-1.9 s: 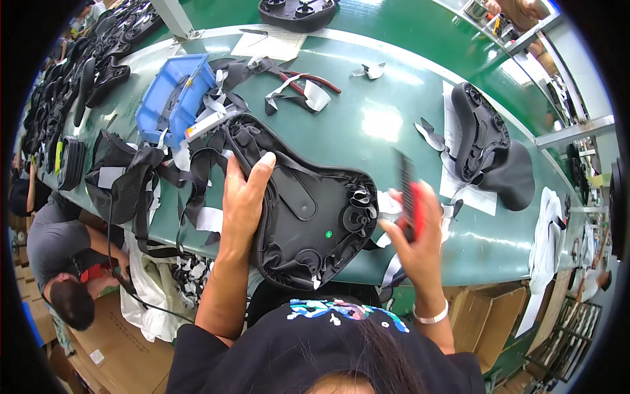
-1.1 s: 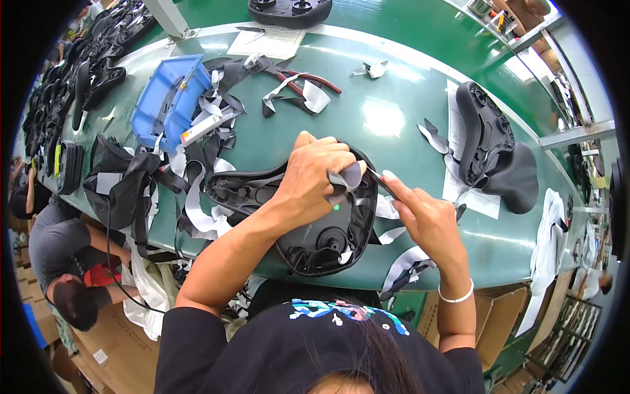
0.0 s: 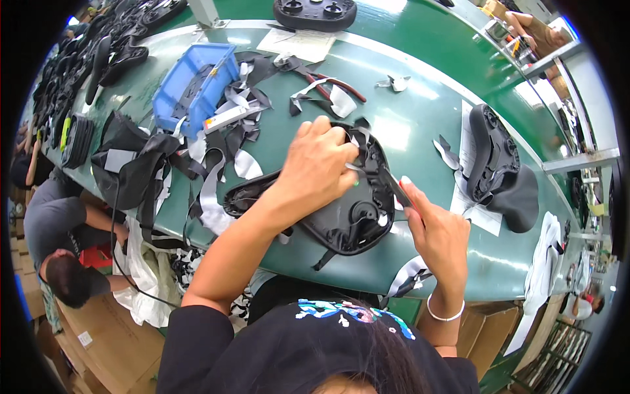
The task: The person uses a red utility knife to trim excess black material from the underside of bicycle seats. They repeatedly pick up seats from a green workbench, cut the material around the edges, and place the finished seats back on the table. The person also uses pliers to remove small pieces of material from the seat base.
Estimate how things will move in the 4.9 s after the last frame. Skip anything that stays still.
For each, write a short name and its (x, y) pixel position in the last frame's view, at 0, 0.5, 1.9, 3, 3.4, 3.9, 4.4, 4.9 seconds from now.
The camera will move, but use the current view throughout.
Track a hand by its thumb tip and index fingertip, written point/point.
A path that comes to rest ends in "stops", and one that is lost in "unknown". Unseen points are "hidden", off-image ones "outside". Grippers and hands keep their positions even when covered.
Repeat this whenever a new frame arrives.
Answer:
red utility knife: (402, 195) (398, 179) (426, 247) (481, 273) (443, 217) (413, 200) (396, 268) (396, 213)
black bicycle seat: (330, 202) (348, 220) (311, 244) (360, 19) stops
black bicycle seat: (518, 200) (518, 200) (518, 200) (497, 244) (344, 202) (335, 190) (324, 221) (305, 215)
left hand: (346, 162)/(338, 156) (310, 156)/(330, 165) (314, 191)/(300, 187) (425, 237)/(449, 203) (317, 166)/(328, 159) (345, 143)/(339, 140) (301, 173)/(296, 171) (269, 175)/(260, 165)
right hand: (411, 215)/(408, 186) (423, 188)/(404, 164) (414, 262)/(433, 236) (469, 293)/(456, 253) (429, 229)/(436, 212) (418, 216)/(406, 185) (391, 279)/(406, 246) (398, 219)/(407, 180)

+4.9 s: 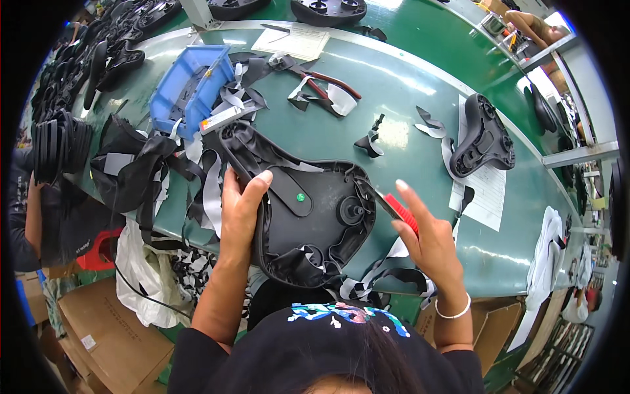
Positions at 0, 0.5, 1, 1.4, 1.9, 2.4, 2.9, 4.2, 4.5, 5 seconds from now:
red utility knife: (396, 209) (383, 242) (402, 209) (399, 169) (395, 168) (406, 208) (396, 190) (412, 180) (400, 216) (403, 231)
black bicycle seat: (303, 212) (314, 216) (309, 222) (317, 204) (325, 235) (330, 228) (334, 226) (347, 218) (331, 232) (335, 229)
left hand: (267, 172)/(258, 162) (283, 173)/(270, 156) (270, 215)/(245, 191) (317, 167)/(305, 144) (369, 187)/(361, 165) (331, 133)/(335, 146) (331, 179)/(310, 184) (334, 145)/(335, 157) (229, 82)/(245, 105) (301, 85)/(307, 100)
right hand: (397, 215)/(406, 175) (383, 263)/(393, 227) (386, 226)/(416, 189) (397, 173)/(393, 143) (384, 186)/(401, 148) (412, 228)/(410, 195) (389, 212)/(400, 186) (429, 192)/(409, 167) (414, 231)/(398, 199) (408, 252)/(408, 217)

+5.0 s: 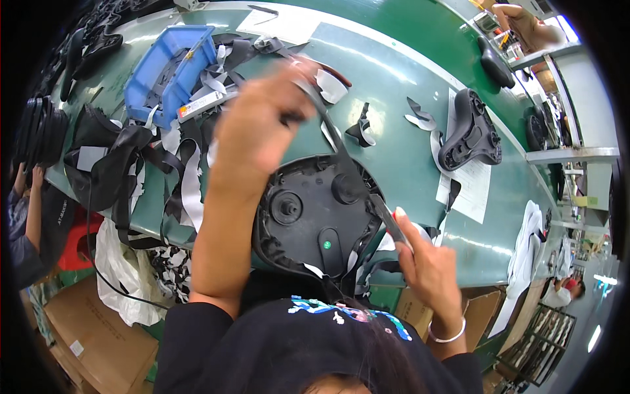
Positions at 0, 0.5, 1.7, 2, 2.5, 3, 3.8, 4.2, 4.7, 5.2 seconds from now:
red utility knife: (392, 225) (459, 226) (481, 60) (466, 51) (404, 206) (389, 204) (390, 173) (385, 195) (381, 215) (382, 208)
black bicycle seat: (317, 219) (292, 225) outside stops
black bicycle seat: (495, 62) (495, 62) (476, 42) (450, 31) (322, 164) (326, 168) (315, 220) (326, 213) (326, 194) (309, 170)
left hand: (292, 70)/(297, 87) (301, 164)/(291, 156) (384, 129)/(378, 137) (383, 115)/(378, 118) (313, 117)/(316, 118) (327, 124)/(322, 122) (350, 196)/(341, 166) (367, 172)/(344, 187) (245, 72)/(258, 108) (297, 74)/(307, 90)
right hand: (397, 246)/(398, 211) (447, 231)/(454, 218) (477, 49)/(483, 50) (452, 52)/(452, 45) (393, 230)/(396, 198) (390, 229)/(398, 194) (376, 196)/(394, 155) (399, 226)/(394, 195) (385, 236)/(392, 200) (398, 225)/(392, 191)

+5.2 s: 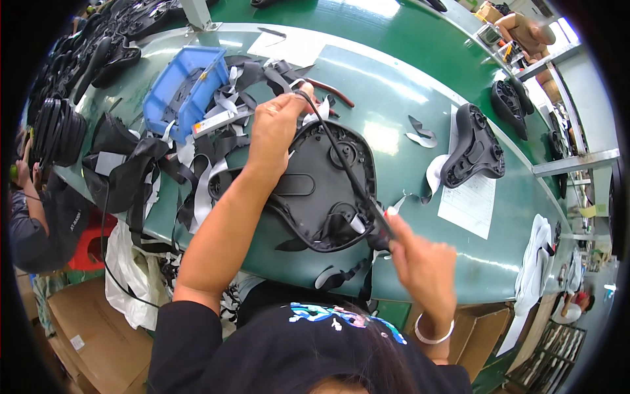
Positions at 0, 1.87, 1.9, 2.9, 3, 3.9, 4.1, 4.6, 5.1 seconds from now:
red utility knife: (385, 225) (403, 238) (406, 247) (458, 163) (429, 205) (393, 262) (414, 200) (424, 205) (393, 241)
black bicycle seat: (317, 187) outside stops
black bicycle seat: (509, 106) (509, 106) (509, 106) (417, 95) (377, 152) (328, 207) (326, 214) (332, 224) (343, 220)
left hand: (307, 96)/(316, 112) (359, 235)/(360, 233) (358, 215)/(358, 215) (345, 87)/(372, 107) (351, 98)/(366, 114) (307, 157)/(305, 151) (300, 168)/(293, 157) (372, 193)/(364, 191) (332, 129)/(341, 138)
right hand: (400, 242)/(394, 208) (413, 226)/(406, 211) (421, 225)/(412, 208) (448, 158)/(443, 152) (417, 206)/(417, 195) (390, 272)/(404, 241) (404, 219)/(429, 185) (411, 221)/(425, 182) (397, 264)/(402, 232)

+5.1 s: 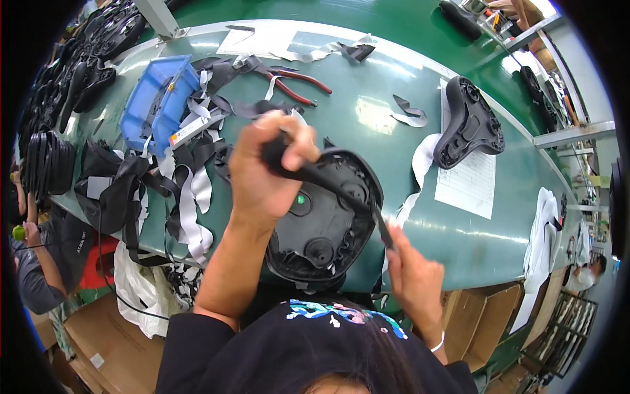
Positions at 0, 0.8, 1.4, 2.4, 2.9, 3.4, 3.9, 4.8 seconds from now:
red utility knife: (384, 230) (397, 167) (406, 198) (465, 216) (440, 85) (418, 6) (461, 17) (397, 188)
black bicycle seat: (320, 217) (332, 219) (341, 222) (333, 145) (305, 50) outside stops
black bicycle seat: (460, 20) (460, 20) (460, 20) (460, 20) (460, 20) outside outside (349, 173)
left hand: (291, 122)/(303, 131) (205, 154)/(257, 196) (349, 193)/(347, 181) (295, 98)/(299, 102) (371, 147)/(361, 152) (359, 134)/(352, 141) (346, 93)/(353, 101) (331, 118)/(318, 114)
right hand: (391, 254)/(392, 220) (412, 178)/(381, 162) (425, 222)/(414, 186) (444, 215)/(457, 201) (435, 96)/(428, 77) outside (443, 22)/(441, 17) (411, 214)/(401, 181)

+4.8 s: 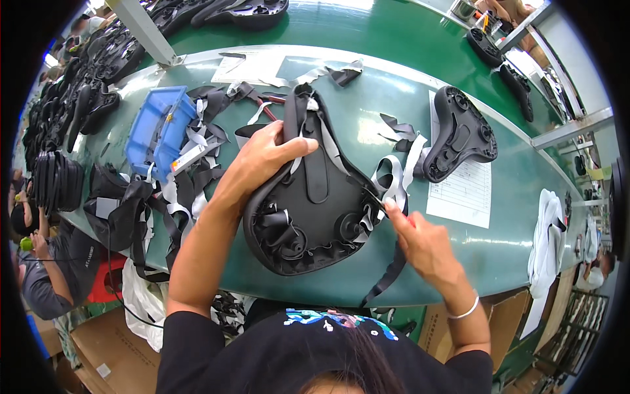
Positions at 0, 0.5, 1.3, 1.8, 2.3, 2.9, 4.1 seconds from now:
red utility knife: (384, 205) (412, 231) (359, 207) (393, 219) (374, 238) (364, 238) (394, 279)
black bicycle seat: (310, 202) (297, 235) (305, 231) (312, 236) (309, 239) (309, 203) (334, 244)
left hand: (311, 144)/(302, 140) (269, 198)/(260, 191) (316, 234)/(303, 240) (300, 232)/(296, 238) (331, 123)/(342, 165) (314, 125)/(307, 127) (286, 76)/(299, 106)
right hand: (400, 229)/(386, 198) (379, 249)/(408, 211) (374, 222)/(355, 190) (409, 238)/(393, 207) (385, 267)/(381, 232) (377, 251)/(373, 217) (391, 289)/(400, 256)

